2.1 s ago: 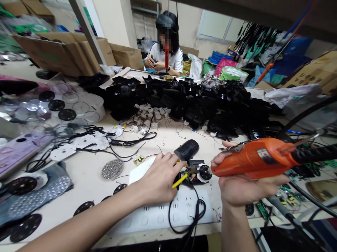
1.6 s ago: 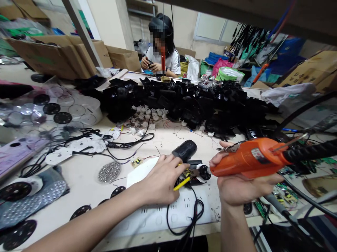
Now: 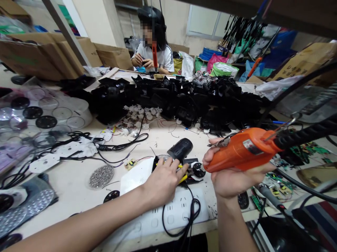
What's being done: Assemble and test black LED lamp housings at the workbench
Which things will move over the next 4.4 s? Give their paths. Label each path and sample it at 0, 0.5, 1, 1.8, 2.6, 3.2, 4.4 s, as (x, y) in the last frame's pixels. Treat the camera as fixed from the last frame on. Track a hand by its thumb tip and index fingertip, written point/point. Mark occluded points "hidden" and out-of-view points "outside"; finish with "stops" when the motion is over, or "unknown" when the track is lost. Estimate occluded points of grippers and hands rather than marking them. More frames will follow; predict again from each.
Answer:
orange electric screwdriver: (241, 151) (248, 150) (241, 152) (242, 151) (247, 151) hidden (265, 163)
yellow-handled cutting pliers: (183, 174) (183, 173) (145, 170) (75, 184) stops
black perforated disc: (199, 169) (199, 169) (199, 169) (199, 169) (198, 169) hidden (132, 214)
glossy black housing half: (156, 163) (156, 163) (156, 163) (156, 163) (156, 163) (161, 176) (158, 164)
left hand: (174, 183)/(187, 165) (172, 180)/(187, 164) (136, 178)/(148, 155) unknown
right hand: (279, 163)/(220, 143) (283, 162)/(227, 141) (279, 164)/(222, 140) (277, 160)/(222, 141) (275, 158)/(224, 142) unknown

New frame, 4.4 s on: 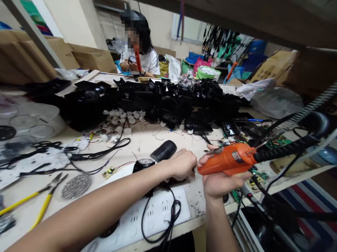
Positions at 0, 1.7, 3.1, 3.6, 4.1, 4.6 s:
orange electric screwdriver: (228, 160) (207, 147) (206, 133) stops
white plate with small motor: hidden (171, 176) (175, 166) (167, 177) (162, 175) (162, 174)
black square lamp base: hidden (172, 182) (168, 178) (161, 173) (157, 169) (157, 168)
left hand: (195, 176)/(191, 173) (164, 184)/(180, 167) (173, 191)/(168, 161) (148, 171)/(160, 162) (161, 182)/(163, 176) (154, 181)/(161, 179)
right hand: (254, 171)/(211, 150) (216, 159)/(210, 148) (180, 171)/(180, 167) (178, 184)/(170, 179) (178, 182)/(169, 181) (176, 181)/(172, 177)

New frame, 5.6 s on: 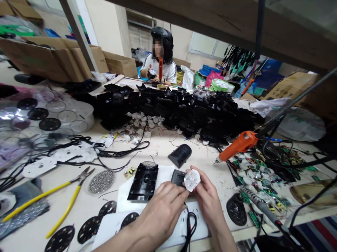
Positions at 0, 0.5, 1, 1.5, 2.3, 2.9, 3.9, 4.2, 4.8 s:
orange electric screwdriver: (238, 146) (238, 146) (238, 146) (238, 146) (238, 146) (238, 146) (238, 146) (240, 145) (232, 150)
white plate with small motor: (192, 180) (190, 181) (183, 181) (181, 179) (181, 179) (180, 179) (185, 179) stops
black square lamp base: (179, 178) (178, 178) (179, 181) (178, 181) (179, 182) (180, 184) (187, 183) stops
left hand: (184, 205)/(192, 194) (181, 203)/(190, 197) (176, 195)/(180, 197) (176, 190)/(181, 171) (181, 188)/(184, 174) (180, 183)/(185, 174) (184, 182)/(190, 173) stops
right hand: (195, 180)/(192, 169) (193, 180)/(188, 169) (189, 182)/(180, 178) (188, 178)/(181, 176) (186, 179)/(179, 177) (189, 182)/(179, 172) (209, 180)/(209, 176) (222, 144)/(230, 143) (252, 164)/(212, 146)

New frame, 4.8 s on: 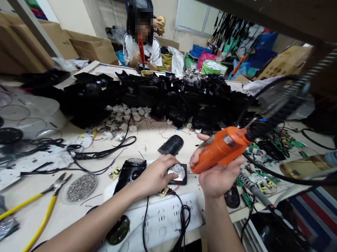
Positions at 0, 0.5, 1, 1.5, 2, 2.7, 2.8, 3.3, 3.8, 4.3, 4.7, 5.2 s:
orange electric screwdriver: (220, 150) (215, 153) (197, 147) (202, 151) (208, 153) (207, 153) (206, 152) (224, 160) hidden (192, 163) (184, 160) (169, 158)
white plate with small motor: (177, 172) (178, 172) (177, 172) (178, 172) (177, 172) (178, 173) (178, 172) (179, 171) (175, 178) (173, 174) stops
black square lamp base: (180, 176) (180, 176) (180, 177) (180, 177) (180, 176) (180, 177) (181, 177) (183, 176) (179, 184) (177, 183) stops
left hand: (178, 175)/(182, 167) (178, 173)/(182, 168) (178, 175)/(181, 171) (177, 175)/(181, 171) (177, 174)/(182, 169) (176, 175)/(182, 169) (176, 175)/(182, 169) (182, 173)/(181, 168) (178, 184)/(179, 178) (173, 179)/(164, 181) (173, 177)/(169, 180) (172, 176)/(171, 179)
right hand: (247, 157)/(201, 137) (247, 165)/(198, 143) (229, 151)/(183, 147) (235, 157)/(188, 148) (245, 161)/(196, 150) (237, 163)/(200, 149) (236, 160)/(197, 149) (261, 176)/(203, 148) (267, 184)/(201, 151) (225, 166)/(176, 147) (214, 165)/(174, 149) (209, 163)/(172, 150)

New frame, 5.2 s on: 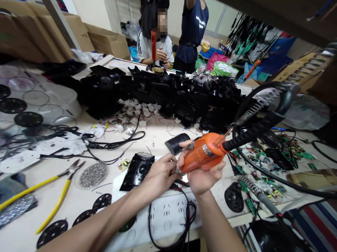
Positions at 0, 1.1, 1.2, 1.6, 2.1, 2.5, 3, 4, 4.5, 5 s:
orange electric screwdriver: (203, 153) (201, 145) (202, 145) (201, 144) (205, 145) (204, 144) (202, 144) (202, 144) (207, 145) (228, 152)
black square lamp base: (182, 181) (186, 181) (186, 181) (186, 180) (186, 180) (186, 179) (186, 179) (186, 179) (187, 180) (188, 176)
right hand: (228, 163)/(187, 147) (227, 147)/(180, 143) (227, 146)/(179, 144) (223, 149)/(178, 145) (235, 151)/(182, 145) (227, 146)/(181, 143) (223, 147)/(180, 142) (223, 146)/(182, 145) (232, 149)/(187, 141) (255, 160)/(208, 145)

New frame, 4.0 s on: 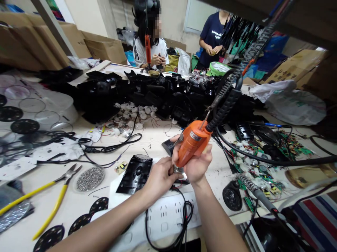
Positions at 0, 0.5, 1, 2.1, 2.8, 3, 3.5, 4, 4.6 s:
orange electric screwdriver: (192, 143) (197, 144) (219, 150) (215, 151) (216, 149) (215, 147) (213, 146) (216, 149) (207, 150)
right hand: (212, 145)/(174, 145) (220, 146)/(179, 141) (243, 156)/(199, 144) (238, 157)/(195, 147) (239, 154)/(194, 142) (243, 152)/(197, 143) (239, 151)/(192, 144) (245, 154)/(195, 145) (227, 153)/(185, 145)

